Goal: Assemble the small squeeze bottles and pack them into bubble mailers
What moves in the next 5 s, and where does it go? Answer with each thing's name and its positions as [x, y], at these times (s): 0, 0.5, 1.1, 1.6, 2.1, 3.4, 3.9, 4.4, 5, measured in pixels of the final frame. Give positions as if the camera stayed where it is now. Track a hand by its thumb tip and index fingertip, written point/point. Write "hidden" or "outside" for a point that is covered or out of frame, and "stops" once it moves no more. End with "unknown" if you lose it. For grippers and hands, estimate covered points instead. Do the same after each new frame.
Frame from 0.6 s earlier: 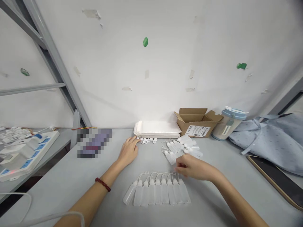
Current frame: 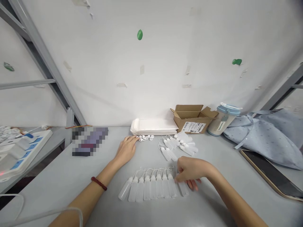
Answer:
small translucent squeeze bottle: [183, 186] [171, 161] [162, 155] [160, 156] [160, 159] stops
small white bottle cap: hidden [134, 141] [150, 151] [152, 153] [154, 158] [156, 157] stops
left hand: [133, 145]/[140, 138] [136, 142]/[136, 142] [151, 153]/[151, 153] [154, 156]/[156, 153] [156, 158]/[157, 158] [157, 153]/[154, 169] [156, 153]/[157, 169] [159, 160]/[159, 167] [158, 156]/[155, 168]
right hand: [179, 181]/[189, 184] [169, 161]/[176, 165] [158, 159]/[160, 156] [159, 158]/[158, 155] [158, 160]/[156, 158] [158, 154]/[159, 152] [160, 151]/[159, 154] [160, 150]/[162, 158] [160, 154]/[157, 155]

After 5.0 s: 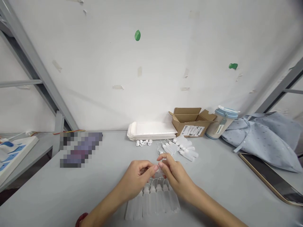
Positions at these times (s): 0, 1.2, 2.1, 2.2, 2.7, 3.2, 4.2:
small translucent squeeze bottle: [161, 168] [164, 172] [164, 173] [162, 169] [161, 160] [160, 162] [175, 140]
small white bottle cap: [157, 167] [159, 171] [159, 171] [157, 167] [153, 159] [152, 163] hidden
left hand: [158, 165]/[156, 179] [159, 175]/[160, 178] [159, 173]/[156, 183] [156, 166]/[153, 181] [153, 156]/[155, 169] [154, 160]/[154, 171] [137, 149]/[142, 146]
right hand: [160, 162]/[157, 163] [163, 157]/[159, 161] [161, 160]/[160, 163] [160, 161]/[160, 161] [163, 160]/[160, 157] [163, 161]/[161, 167] [180, 140]/[176, 140]

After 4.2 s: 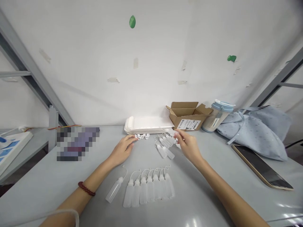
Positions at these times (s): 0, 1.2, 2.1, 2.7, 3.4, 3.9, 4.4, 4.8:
small translucent squeeze bottle: [169, 186] [169, 186] [172, 180] [158, 161] [156, 157] [154, 154] [155, 156] [155, 156]
small white bottle cap: [136, 136] [134, 144] [137, 144] [148, 153] [149, 152] [150, 152] [150, 155] [150, 156]
left hand: [134, 143]/[139, 139] [133, 146]/[133, 147] [139, 145]/[140, 143] [149, 151]/[150, 151] [151, 151]/[151, 152] [151, 151]/[151, 154] [150, 152]/[147, 164] [152, 158]/[151, 158]
right hand: [177, 133]/[172, 133] [173, 140]/[175, 147] [175, 186]/[187, 188] [163, 169]/[164, 171] [160, 158]/[155, 165] [158, 149]/[163, 160] [158, 151]/[162, 163] [160, 149]/[167, 162]

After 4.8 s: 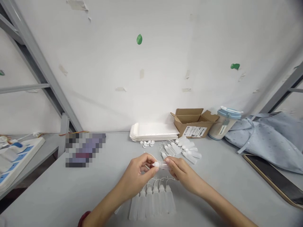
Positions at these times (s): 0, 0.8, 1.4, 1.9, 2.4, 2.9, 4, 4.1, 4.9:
small translucent squeeze bottle: [161, 165] [161, 161] [161, 164] [161, 159] [162, 163] [160, 161] [162, 164] stops
left hand: [158, 167]/[157, 167] [157, 162]/[158, 164] [158, 169]/[161, 164] [157, 163]/[158, 166] [158, 163]/[157, 173] [157, 162]/[157, 171] [159, 169]/[159, 170] [158, 169]/[159, 168] [159, 164]/[153, 178]
right hand: [166, 157]/[174, 172] [165, 158]/[171, 171] [164, 158]/[172, 172] [166, 157]/[172, 169] [165, 159]/[172, 170] [163, 163]/[162, 164] [164, 159]/[174, 171] [164, 158]/[174, 171] [162, 168]/[163, 174]

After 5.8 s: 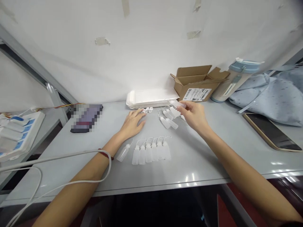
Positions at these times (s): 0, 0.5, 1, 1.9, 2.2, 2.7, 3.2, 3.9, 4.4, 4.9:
small translucent squeeze bottle: [167, 151] [167, 151] [167, 151] [169, 151] [172, 144] [168, 133] [159, 121] [157, 124] [160, 124] [160, 124]
small white bottle cap: hidden hidden [152, 115] [152, 115] [151, 116] [149, 121] [151, 123] [150, 121] [156, 124] [153, 124]
left hand: [144, 121]/[147, 116] [143, 122]/[147, 119] [142, 123]/[151, 119] [150, 123]/[156, 117] [150, 122]/[155, 118] [151, 118]/[146, 122] [155, 120]/[150, 123] [151, 119]/[156, 120] [155, 123]/[156, 126] [157, 125]/[156, 124]
right hand: [179, 108]/[177, 108] [181, 111]/[179, 109] [169, 117]/[170, 119] [173, 158]/[167, 158] [172, 148]/[168, 150] [169, 136]/[168, 139] [164, 127]/[164, 129] [163, 126]/[165, 128] [164, 118]/[162, 123] [165, 116]/[163, 122]

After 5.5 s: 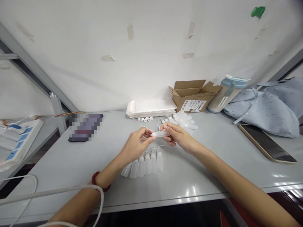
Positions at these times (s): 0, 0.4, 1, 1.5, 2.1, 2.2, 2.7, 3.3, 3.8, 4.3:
small translucent squeeze bottle: [160, 134] [159, 132] [158, 131] [159, 131] [157, 133] [157, 134] [156, 134] [162, 130] [173, 116] [176, 115]
small white bottle cap: [153, 134] [151, 132] [152, 132] [151, 132] [152, 133] [151, 134] [152, 134] [156, 126] [168, 116] [171, 117]
left hand: [156, 136]/[154, 135] [153, 130]/[152, 141] [153, 135]/[154, 135] [152, 130]/[154, 140] [153, 136]/[155, 137] [153, 136]/[155, 136] [153, 131]/[154, 142] [140, 124]/[140, 123] [139, 126]/[143, 119] [137, 123]/[141, 120]
right hand: [163, 125]/[162, 131] [159, 134]/[160, 131] [161, 132]/[160, 134] [160, 133]/[157, 129] [160, 129]/[166, 139] [160, 129]/[168, 138] [159, 132]/[157, 136] [165, 125]/[164, 129] [176, 116]/[175, 115] [177, 119]/[179, 117]

